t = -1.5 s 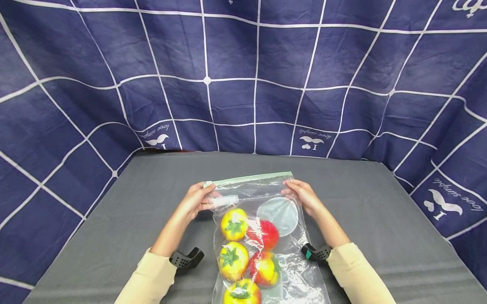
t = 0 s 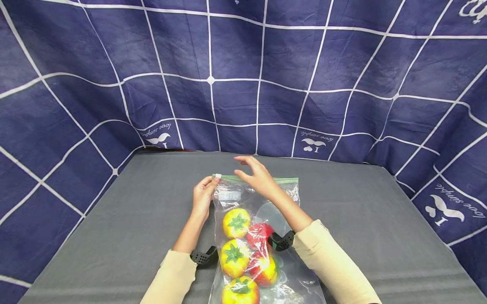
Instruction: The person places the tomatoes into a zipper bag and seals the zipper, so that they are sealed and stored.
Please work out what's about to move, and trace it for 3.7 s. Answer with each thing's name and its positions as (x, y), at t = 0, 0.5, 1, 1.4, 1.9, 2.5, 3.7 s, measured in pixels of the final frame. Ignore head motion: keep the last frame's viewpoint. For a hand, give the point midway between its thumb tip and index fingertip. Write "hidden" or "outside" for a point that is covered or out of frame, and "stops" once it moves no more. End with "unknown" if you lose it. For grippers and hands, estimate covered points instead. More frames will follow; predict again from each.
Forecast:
left hand: (215, 179) (216, 180) (212, 180) (211, 178) (211, 177) (207, 176) (204, 177)
right hand: (231, 166) (211, 177) (211, 178) (211, 178) (215, 181) (236, 181) (290, 181)

